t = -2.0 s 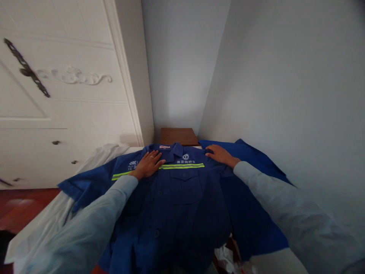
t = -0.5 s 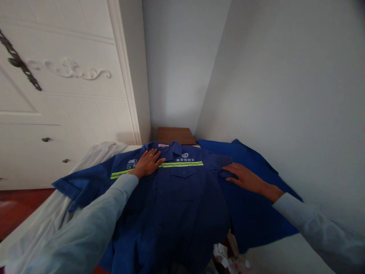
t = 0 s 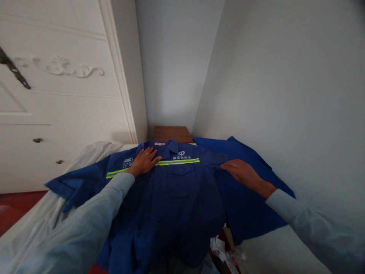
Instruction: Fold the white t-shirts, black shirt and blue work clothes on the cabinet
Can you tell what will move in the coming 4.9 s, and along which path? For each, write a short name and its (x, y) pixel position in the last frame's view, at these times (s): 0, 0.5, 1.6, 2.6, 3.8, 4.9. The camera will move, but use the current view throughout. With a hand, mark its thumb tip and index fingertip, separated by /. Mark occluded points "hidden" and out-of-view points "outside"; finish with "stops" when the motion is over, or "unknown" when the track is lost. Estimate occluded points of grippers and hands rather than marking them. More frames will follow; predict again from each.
blue work shirt with yellow reflective stripe: (160, 196) (159, 197) (159, 197) (162, 194) (161, 225) (164, 218)
left hand: (160, 158)/(157, 151) (158, 158)/(157, 151) (159, 158)/(156, 151) (155, 153)/(153, 148) outside (101, 228)/(93, 225)
right hand: (227, 170)/(219, 170) (230, 175)/(223, 174) (225, 159)/(228, 162) (220, 162)/(220, 162) (244, 272)/(234, 268) (224, 204)/(222, 201)

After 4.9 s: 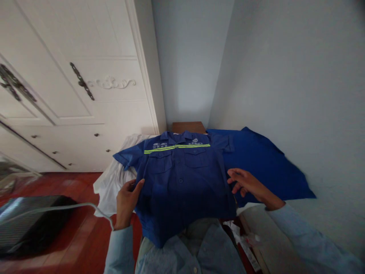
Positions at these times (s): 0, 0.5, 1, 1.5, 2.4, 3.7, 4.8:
left hand: (143, 180)/(138, 181) (127, 178)/(127, 175) (133, 173)/(130, 170) (130, 174)/(130, 171) (132, 191)/(123, 187) (149, 233)/(146, 222) unknown
right hand: (226, 173)/(226, 174) (219, 182)/(226, 188) (225, 171)/(231, 177) (238, 174)/(241, 180) (240, 202)/(236, 202) (231, 215)/(230, 209) (239, 215)/(237, 213)

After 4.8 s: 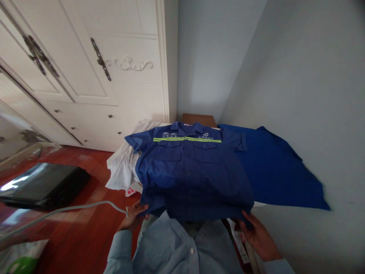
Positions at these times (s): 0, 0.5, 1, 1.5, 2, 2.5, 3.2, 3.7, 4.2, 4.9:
blue work shirt with yellow reflective stripe: (189, 171) (189, 172) (189, 169) (188, 176) (183, 174) (185, 172) (186, 172) (182, 170) (188, 167) (189, 169)

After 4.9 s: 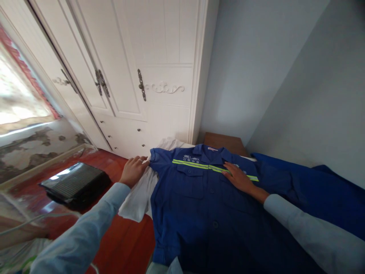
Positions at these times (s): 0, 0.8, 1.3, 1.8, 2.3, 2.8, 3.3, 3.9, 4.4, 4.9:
blue work shirt with yellow reflective stripe: (214, 207) (215, 207) (211, 201) (211, 202) (211, 202) (211, 203) (213, 203) (211, 200) stops
left hand: (147, 165)/(150, 164) (167, 149)/(168, 149) (169, 149)/(169, 152) (169, 155)/(169, 156) (168, 145)/(165, 146) (173, 149)/(170, 150) (178, 143)/(174, 143) (201, 155)/(196, 148) (196, 150)/(190, 146) (195, 150)/(190, 146)
right hand: (223, 171)/(221, 166) (222, 171)/(220, 165) (222, 171)/(221, 165) (222, 171)/(221, 165) (223, 171)/(221, 165) (223, 171)/(221, 165) (224, 172)/(224, 166) (227, 159)/(228, 153) (227, 162)/(228, 156) (260, 163)/(261, 158)

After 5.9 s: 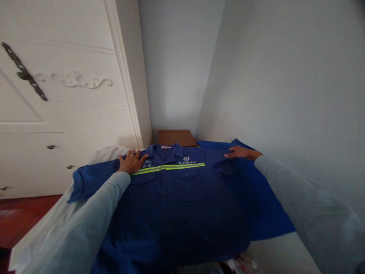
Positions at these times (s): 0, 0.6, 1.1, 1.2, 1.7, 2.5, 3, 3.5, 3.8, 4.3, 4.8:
blue work shirt with yellow reflective stripe: (168, 204) (169, 204) (170, 208) (170, 209) (172, 212) (177, 218) (183, 215) (178, 212) (174, 212) (180, 207) (185, 207)
left hand: (146, 155)/(141, 150) (146, 156)/(141, 151) (182, 168)/(175, 157) (181, 170)/(172, 159) (181, 172)/(174, 161) (210, 167)/(204, 158) (207, 167)/(203, 158) (197, 157)/(198, 157) (198, 146)/(200, 145) (204, 161)/(202, 154) (205, 161)/(202, 154)

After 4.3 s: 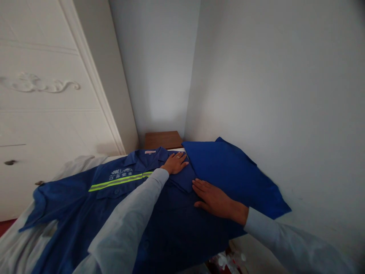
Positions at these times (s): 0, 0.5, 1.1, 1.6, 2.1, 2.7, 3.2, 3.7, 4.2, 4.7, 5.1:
blue work shirt with yellow reflective stripe: (154, 217) (157, 217) (155, 216) (146, 234) (146, 234) (130, 241) (86, 269) hidden hidden outside (77, 252)
left hand: (187, 162)/(186, 155) (188, 162)/(186, 155) (188, 162)/(185, 155) (187, 163)/(185, 155) (152, 167)/(150, 159) (57, 198)/(43, 205) (55, 193)/(44, 200) (66, 176)/(61, 178) (108, 186)/(109, 179) (76, 224)/(73, 209) (59, 228)/(69, 214)
right hand: (194, 205)/(190, 187) (197, 181)/(194, 181) (202, 184)/(201, 186) (189, 199)/(186, 183) (190, 201)/(187, 184) (189, 196)/(184, 184) (107, 202)/(100, 190) (103, 185)/(100, 181) unknown

